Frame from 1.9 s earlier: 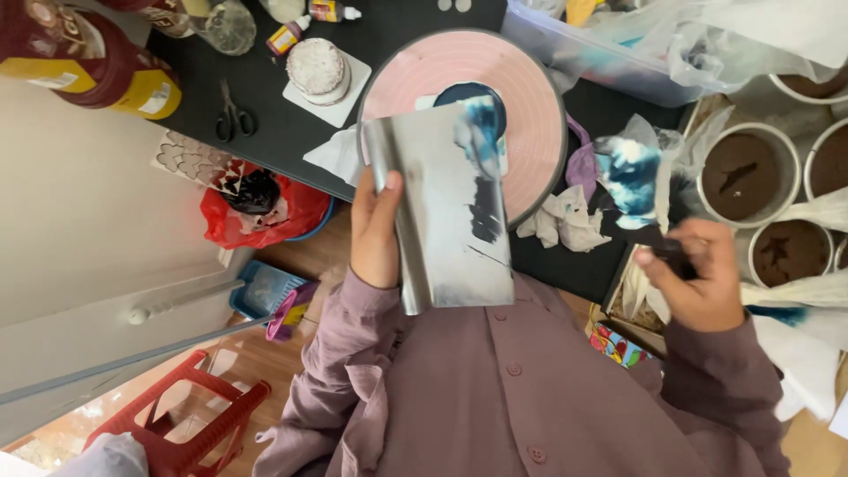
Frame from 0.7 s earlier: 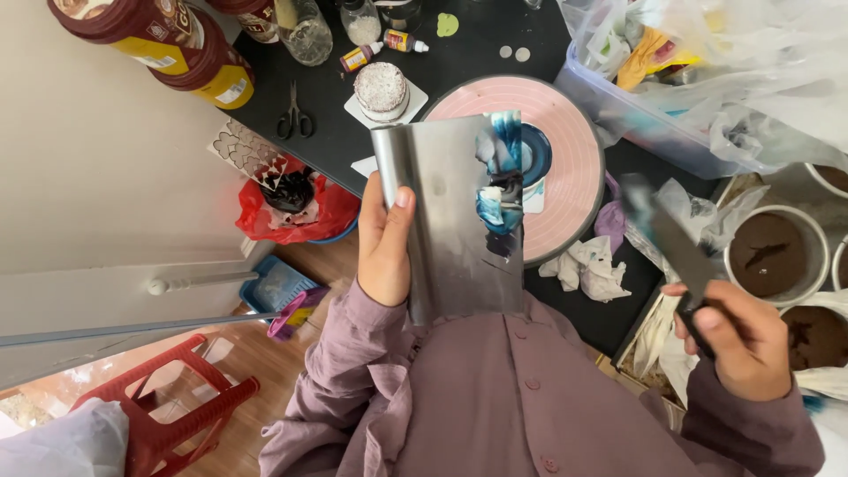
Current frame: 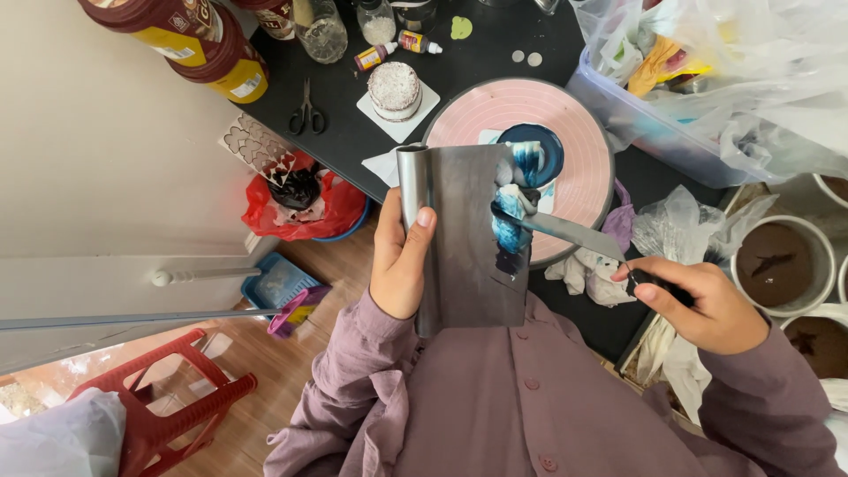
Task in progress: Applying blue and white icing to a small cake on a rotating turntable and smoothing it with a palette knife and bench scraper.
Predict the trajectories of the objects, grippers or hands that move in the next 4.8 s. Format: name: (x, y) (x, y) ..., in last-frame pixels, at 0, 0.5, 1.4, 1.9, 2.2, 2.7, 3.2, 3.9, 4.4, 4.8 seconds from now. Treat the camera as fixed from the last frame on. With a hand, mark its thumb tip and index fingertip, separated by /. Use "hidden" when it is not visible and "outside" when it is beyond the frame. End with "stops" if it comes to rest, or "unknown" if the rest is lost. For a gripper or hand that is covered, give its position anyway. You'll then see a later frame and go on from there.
steel bench scraper: (466, 236) (466, 239) (438, 222) (446, 221) (444, 219) (451, 222) (420, 204) (410, 193) (412, 192) (475, 210)
black-handled palette knife: (599, 246) (625, 185) (475, 132) (467, 146) (470, 143) (470, 121) (475, 162) (474, 147) (473, 157) (471, 157)
pink cake turntable: (519, 170) (519, 170) (519, 170) (519, 170) (519, 170) (519, 170) (498, 146) (496, 144) (494, 141) (500, 137)
small blue iced cake on white board: (533, 155) (533, 155) (533, 155) (533, 155) (533, 155) (533, 155) (510, 157) (513, 148) (501, 147) (503, 143)
left hand: (427, 211)/(432, 199) (425, 210)/(430, 197) (400, 212)/(428, 203) (402, 211)/(431, 202) (402, 211)/(433, 202) (407, 210)/(444, 202) (382, 205)/(411, 191) (373, 196)/(403, 177) (379, 193)/(412, 175) (427, 200)/(461, 189)
right hand: (640, 292)/(621, 276) (643, 229)/(657, 209) (501, 90)/(515, 76) (482, 91)/(499, 86) (488, 98)/(496, 90) (484, 81)/(490, 70) (486, 119)/(492, 106) (482, 113)/(495, 94) (489, 116)/(497, 103) (490, 112)/(498, 98)

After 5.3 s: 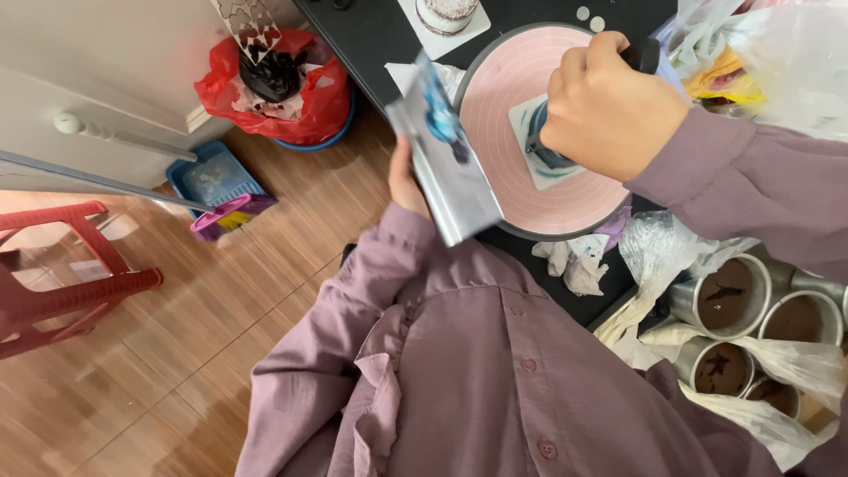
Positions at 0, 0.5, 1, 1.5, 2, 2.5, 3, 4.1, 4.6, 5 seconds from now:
steel bench scraper: (445, 156) (415, 124) (462, 178) (462, 183) (444, 154) (475, 163) (455, 150) (452, 167) (454, 169) (467, 175)
black-handled palette knife: (543, 143) (542, 144) (541, 145) (539, 143) (636, 156) (660, 126) (672, 166) (566, 92) (557, 128) (544, 124)
small blue iced cake on white board: (546, 143) (545, 144) (546, 140) (548, 135) (576, 128) (581, 128) (581, 128) (581, 128) (581, 128) (564, 137)
left hand: (403, 139)/(441, 130) (374, 119)/(415, 105) (419, 153)/(459, 151) (424, 157)/(463, 156) (400, 131)/(441, 129) (428, 130)/(446, 131) (416, 126)/(444, 130) (409, 147)/(449, 144) (411, 148)/(450, 146) (423, 153)/(460, 156)
right hand: (584, 110)/(603, 98) (587, 115)/(606, 101) (587, 115)/(605, 98) (588, 114)/(606, 97) (677, 132)/(708, 118) (734, 119)/(737, 74) (750, 116)/(745, 87) (608, 59)/(618, 61) (603, 90)/(619, 81) (592, 86)/(607, 81)

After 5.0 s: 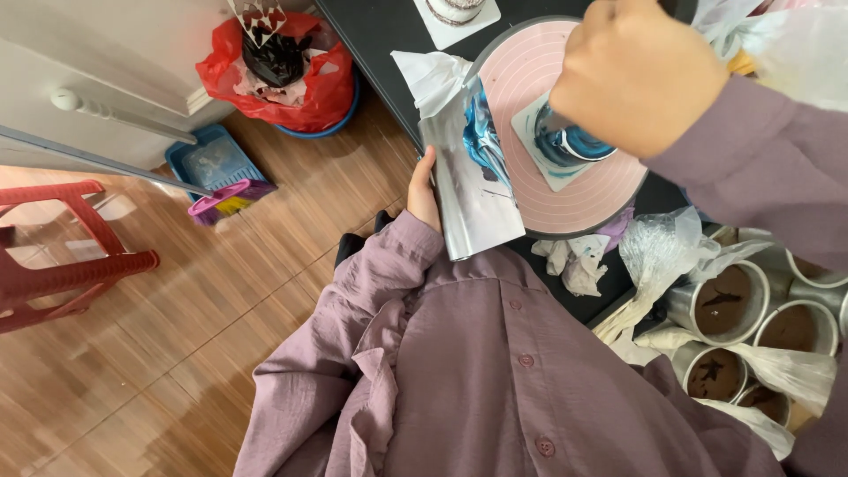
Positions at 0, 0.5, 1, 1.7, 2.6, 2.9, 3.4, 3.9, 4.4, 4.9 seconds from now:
steel bench scraper: (473, 172) (486, 187) (454, 145) (467, 167) (480, 184) (408, 96) (475, 179) (453, 149) (435, 121) (485, 186)
black-handled palette knife: (556, 121) (568, 89) (561, 124) (553, 133) stops
small blue iced cake on white board: (574, 136) (584, 124) (580, 135) (562, 134) (566, 135) (564, 134) (560, 128) stops
left hand: (430, 148)/(467, 153) (446, 158)/(479, 166) (412, 131)/(454, 128) (422, 145)/(463, 144) (437, 153)/(474, 158) (367, 93)/(404, 82) (437, 147)/(472, 153) (412, 127)/(451, 128) (393, 104)/(438, 98) (444, 154)/(479, 160)
right hand: (606, 84)/(622, 78) (601, 56)/(610, 48) (589, 107)/(617, 81) (604, 93)/(622, 90) (598, 102)/(622, 95) (595, 111)/(625, 101) (607, 105)/(628, 100) (606, 100)/(626, 98) (602, 107)/(624, 105) (606, 100)/(626, 96)

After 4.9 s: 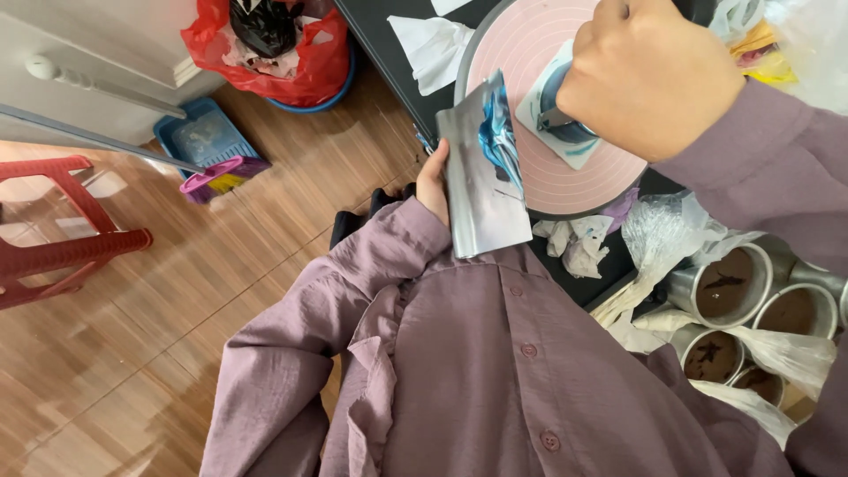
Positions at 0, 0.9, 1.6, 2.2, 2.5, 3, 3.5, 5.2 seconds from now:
steel bench scraper: (484, 171) (472, 155) (478, 162) (435, 106) (472, 159) (413, 85) (442, 110) (421, 94)
small blue iced cake on white board: (560, 109) (555, 105) (556, 106) (560, 106) (562, 103) (564, 100) (566, 97) (585, 111)
left hand: (441, 138)/(477, 143) (427, 127)/(467, 130) (433, 130)/(472, 134) (387, 87)/(433, 80) (427, 129)/(467, 131) (365, 70)/(409, 57) (397, 82)/(438, 75) (393, 65)/(428, 76)
right hand: (613, 85)/(634, 82) (614, 81)/(634, 76) (616, 86)/(635, 80) (620, 83)/(637, 80) (621, 82)/(639, 75) (628, 81)/(645, 81) (636, 81)/(652, 77) unknown

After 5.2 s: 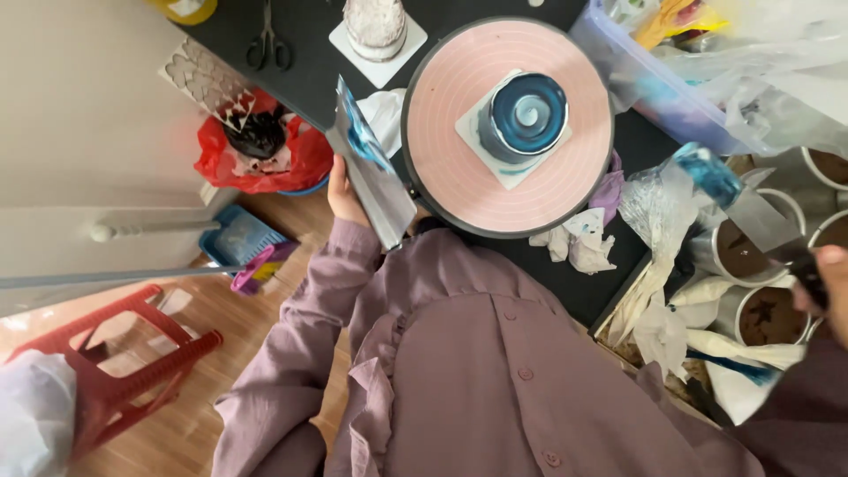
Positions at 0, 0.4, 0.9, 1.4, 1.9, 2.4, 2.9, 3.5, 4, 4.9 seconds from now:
steel bench scraper: (371, 170) (383, 198) (405, 218) (429, 248) (383, 184) (375, 164) (484, 203) (613, 326) (639, 354) (561, 309)
black-handled palette knife: hidden (692, 259) (545, 251) (534, 266) (685, 268) (667, 263) (693, 303) (618, 416) (642, 381) (614, 321)
pink cake turntable: (507, 127) (504, 142) (510, 141) (510, 132) (497, 126) (512, 139) (534, 130) (527, 153) stops
small blue iced cake on white board: (523, 119) (515, 136) (518, 134) (514, 117) (501, 113) (516, 131) (541, 120) (540, 140) stops
left hand: (336, 159)/(371, 152) (348, 177)/(393, 173) (362, 182)/(407, 179) (387, 200)/(422, 201) (350, 167)/(381, 160) (338, 142)/(369, 140) (422, 147)/(467, 124) (576, 283)/(577, 268) (600, 315)/(597, 282) (543, 265)/(540, 259)

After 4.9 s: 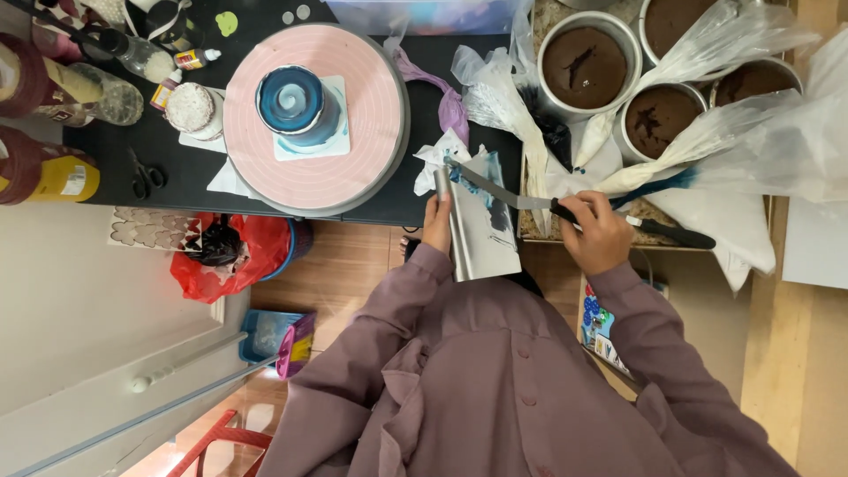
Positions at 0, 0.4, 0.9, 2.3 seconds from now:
steel bench scraper: (478, 220) (472, 212) (472, 198) (496, 190)
black-handled palette knife: (527, 201) (572, 214) (561, 201) (571, 216)
left hand: (442, 195)/(448, 192) (439, 185)/(448, 184) (438, 205)/(433, 206) (493, 283)/(487, 289)
right hand: (567, 216)/(565, 203) (617, 223)/(611, 213) (588, 238)/(605, 216) (529, 295)/(516, 284)

